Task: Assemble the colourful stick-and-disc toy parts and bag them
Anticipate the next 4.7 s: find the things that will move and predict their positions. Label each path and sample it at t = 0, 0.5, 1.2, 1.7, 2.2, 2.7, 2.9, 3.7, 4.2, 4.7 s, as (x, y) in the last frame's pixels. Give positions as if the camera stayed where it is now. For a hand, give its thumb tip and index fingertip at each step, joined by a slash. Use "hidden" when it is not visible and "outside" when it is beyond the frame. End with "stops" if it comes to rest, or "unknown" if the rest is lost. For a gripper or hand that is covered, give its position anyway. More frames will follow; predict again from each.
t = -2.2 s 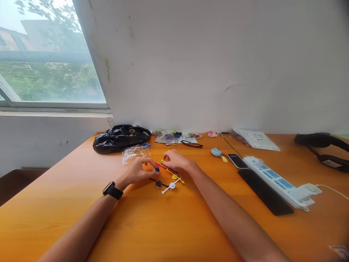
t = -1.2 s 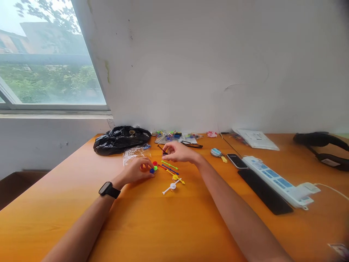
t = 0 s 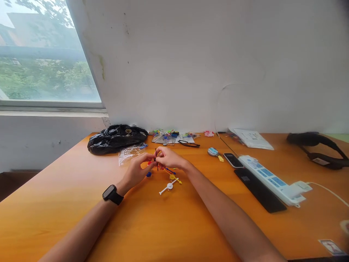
black toy disc: (155, 159) (147, 167) hidden hidden (158, 167) stops
black toy stick: (156, 159) (158, 156) (164, 163) hidden hidden hidden hidden hidden hidden hidden
yellow toy disc: (172, 177) (172, 177) (172, 177) (172, 177) (164, 164) (160, 171) (158, 173) (155, 172) stops
yellow toy stick: (174, 178) (174, 178) (174, 178) (173, 176) (166, 164) (169, 166) (176, 171) stops
white toy disc: (170, 186) (170, 186) (170, 186) (170, 186) (170, 186) (170, 186) (170, 186) (156, 161) (154, 169) (152, 177)
white toy stick: (168, 186) (168, 186) (168, 186) (168, 186) (168, 186) (168, 186) (168, 186) (157, 160) (171, 176) (169, 178)
left hand: (156, 163)/(157, 160) (155, 166)/(152, 165) (161, 173)/(161, 172) (160, 168)/(163, 170) (162, 168)/(162, 166) (161, 172)/(162, 172) (161, 176)/(157, 177) (158, 163)/(158, 162) (162, 184)/(158, 183) (162, 184)/(166, 166)
right hand: (156, 162)/(155, 158) (156, 163)/(157, 159) (169, 171)/(167, 164) (175, 178)/(174, 175) (166, 169)/(167, 168) (166, 165)/(167, 164) (172, 171)/(171, 168) (156, 163)/(157, 159) (167, 173)/(168, 168) (168, 178)/(167, 168)

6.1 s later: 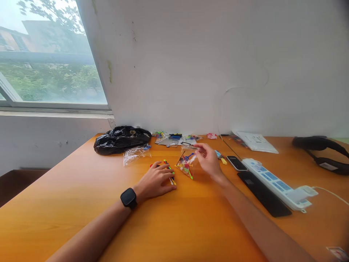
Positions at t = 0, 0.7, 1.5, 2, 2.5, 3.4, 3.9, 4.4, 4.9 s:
clear bag of toy parts: (187, 162) (189, 167) (187, 155) (160, 132) (160, 139) stops
blue toy stick: hidden hidden (182, 173) (182, 173) (178, 172) (177, 162) (177, 165) (177, 169) (184, 161)
blue toy disc: hidden hidden (184, 172) (184, 172) (179, 172) (177, 162) (176, 166) hidden hidden
green toy stick: hidden hidden (183, 159) (183, 178) stops
yellow toy stick: hidden hidden (188, 155) hidden hidden hidden (208, 177) stops
left hand: (175, 187)/(176, 179) (170, 169)/(170, 168) (187, 139)/(182, 147) (155, 134)/(149, 128) (169, 168)/(168, 172) (176, 161)/(176, 158) (178, 166)/(175, 164) (177, 172)/(174, 169) (171, 171)/(172, 171)
right hand: (195, 150)/(193, 146) (196, 161)/(199, 155) (200, 152)/(192, 159) (187, 170)/(182, 161) (191, 174)/(191, 178) (178, 162)/(177, 155) (173, 166)/(175, 164) (173, 171)/(174, 167) (178, 165)/(180, 163)

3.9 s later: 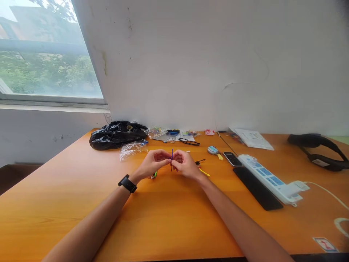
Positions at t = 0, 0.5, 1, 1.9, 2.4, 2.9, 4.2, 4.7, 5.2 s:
blue toy stick: (172, 159) (173, 163) (181, 155) (177, 176) stops
green toy stick: (180, 170) (180, 170) (180, 170) (183, 165) (185, 164) (185, 167) stops
green toy disc: hidden hidden hidden (181, 164) (174, 169) (165, 169) (162, 166) stops
white toy stick: (183, 153) (183, 153) (183, 153) (183, 153) (183, 153) (180, 154) (175, 166) (177, 164) (179, 167)
white toy disc: hidden hidden hidden hidden hidden (182, 154) (173, 167) (170, 177) (162, 173)
left hand: (174, 161)/(172, 159) (173, 167)/(171, 164) (168, 166)/(169, 166) (176, 167)/(178, 161) (173, 172)/(174, 170) (166, 172)/(169, 171) (172, 169)/(173, 170) (171, 180)/(171, 181) (165, 175)/(169, 168)
right hand: (170, 161)/(172, 160) (170, 166)/(171, 163) (175, 160)/(177, 159) (181, 164)/(183, 164) (179, 163)/(180, 163) (187, 155)/(181, 153) (171, 167)/(173, 165) (178, 166)/(178, 164) (177, 177)/(180, 178)

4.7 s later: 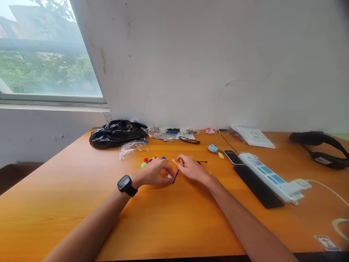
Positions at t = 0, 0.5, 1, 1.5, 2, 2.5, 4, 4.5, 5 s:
blue toy stick: (176, 176) (174, 176) (178, 170) (178, 170) (178, 170) (181, 175) hidden (184, 172) (184, 172)
white toy disc: (169, 176) (161, 171) stops
red toy stick: (192, 175) (192, 175) (192, 175) (173, 162) (177, 164) (180, 167) (182, 161) (181, 167) (181, 167)
red toy disc: (195, 172) (195, 172) (195, 172) (173, 162) (177, 163) (181, 165) hidden (167, 161) (168, 160)
yellow toy stick: hidden hidden hidden (189, 170) (187, 166) hidden hidden (194, 164) (184, 159)
black toy stick: (201, 162) (201, 162) (192, 160) (186, 155) (193, 159) (199, 163) stops
left hand: (171, 179)/(171, 180) (164, 173)/(169, 167) (166, 169)/(166, 167) (172, 165)/(174, 161) (168, 165)/(169, 164) (166, 160)/(167, 163) (171, 165)/(173, 165) (167, 163)/(168, 163) (171, 162)/(173, 155)
right hand: (178, 164)/(177, 163) (177, 176)/(179, 177) (192, 159)/(195, 161) (187, 155)/(188, 158) (194, 155)/(194, 157) (179, 167)/(180, 169) (179, 160)/(179, 157) (197, 166)/(198, 169) (181, 154)/(182, 157)

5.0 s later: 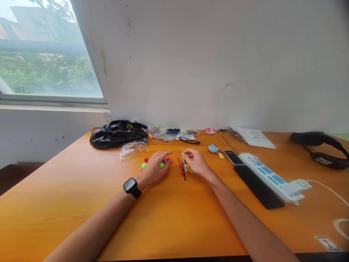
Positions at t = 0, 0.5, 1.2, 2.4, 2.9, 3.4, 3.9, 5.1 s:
yellow toy stick: (184, 159) (176, 159) (187, 173) (187, 173) hidden hidden hidden hidden
yellow toy disc: (185, 162) (175, 161) (168, 165) stops
black toy stick: (200, 163) (200, 163) (195, 161) (180, 162) (173, 161) (170, 162) (175, 161) (184, 175)
black toy disc: (199, 163) (199, 163) hidden (180, 162) (175, 162) (170, 161) (174, 161) (173, 176)
left hand: (171, 162)/(173, 155) (172, 169)/(175, 167) (168, 168)/(173, 168) (177, 165)/(181, 156) (174, 160)/(174, 158) (172, 156)/(173, 152) (174, 162)/(178, 154) (175, 180)/(176, 178)
right hand: (181, 154)/(182, 157) (174, 165)/(176, 163) (193, 162)/(196, 162) (177, 153)/(179, 157) (178, 150)/(169, 162) (172, 156)/(172, 154) (174, 158)/(173, 154) (178, 161)/(178, 160)

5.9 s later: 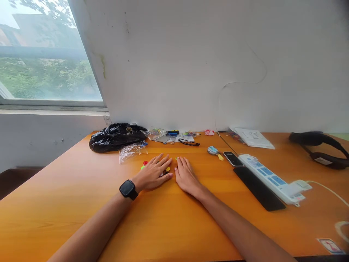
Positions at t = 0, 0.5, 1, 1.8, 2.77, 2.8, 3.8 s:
left hand: (172, 176)/(174, 160) (159, 154)/(161, 159) (170, 162)/(171, 161) (163, 170)/(169, 164) (170, 175)/(171, 170) (169, 175)/(171, 170) (168, 162)/(165, 159)
right hand: (175, 167)/(176, 159) (168, 166)/(169, 156) (166, 175)/(168, 158) (182, 170)/(176, 166) (175, 169)/(176, 171) (175, 169)/(176, 171) (176, 159)/(176, 154)

